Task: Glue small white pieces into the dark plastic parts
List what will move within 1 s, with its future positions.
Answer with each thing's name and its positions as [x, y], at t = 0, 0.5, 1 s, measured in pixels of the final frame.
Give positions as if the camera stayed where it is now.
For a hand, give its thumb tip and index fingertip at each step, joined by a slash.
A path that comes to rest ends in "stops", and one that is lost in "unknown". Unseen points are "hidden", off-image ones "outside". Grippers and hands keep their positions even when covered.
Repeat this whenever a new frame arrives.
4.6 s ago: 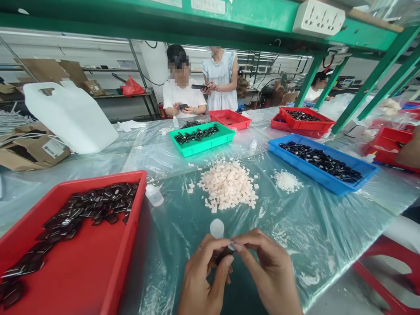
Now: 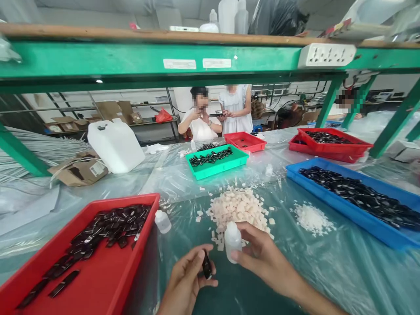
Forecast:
small translucent glue bottle: [233, 242] [227, 249] [230, 256]
dark plastic part: [207, 264] [197, 257] [199, 259]
left hand: [209, 246]/[214, 245] [203, 252]/[208, 246] [205, 260]/[206, 258]
right hand: [230, 254]/[226, 235] [227, 260]/[226, 245] [238, 264]/[228, 247]

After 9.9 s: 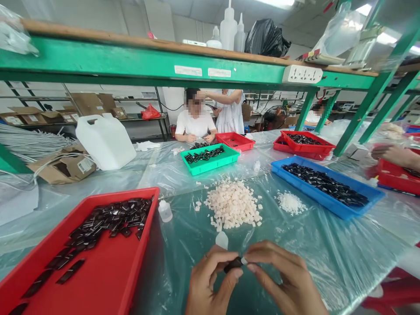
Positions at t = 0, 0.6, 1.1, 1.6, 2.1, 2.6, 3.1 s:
dark plastic part: [234, 264] [233, 267] [234, 268] [236, 270] [237, 272] [235, 273] [234, 277]
right hand: [252, 268]/[248, 270] [242, 269]/[238, 273] [281, 219]/[277, 215] [289, 211]/[288, 210] [250, 262]/[246, 270] [250, 268]/[241, 263] [251, 274]/[244, 269]

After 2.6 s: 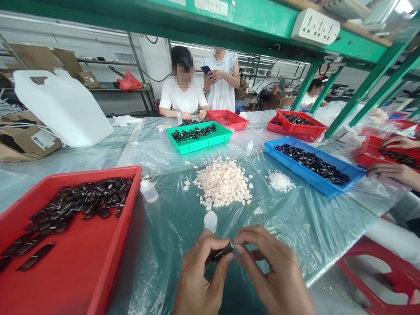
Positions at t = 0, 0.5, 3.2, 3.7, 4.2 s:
small translucent glue bottle: [211, 221] [211, 221] [221, 199] [214, 212] [218, 214]
dark plastic part: hidden hidden [195, 222] [185, 218] [188, 221]
left hand: [228, 251]/[233, 251] [223, 253]/[231, 253] [200, 217]/[200, 216] [191, 218]/[192, 215] [188, 225]/[193, 218]
right hand: [239, 246]/[229, 242] [239, 252]/[232, 248] [221, 201]/[218, 198] [216, 219]/[209, 205] [221, 223]/[213, 208]

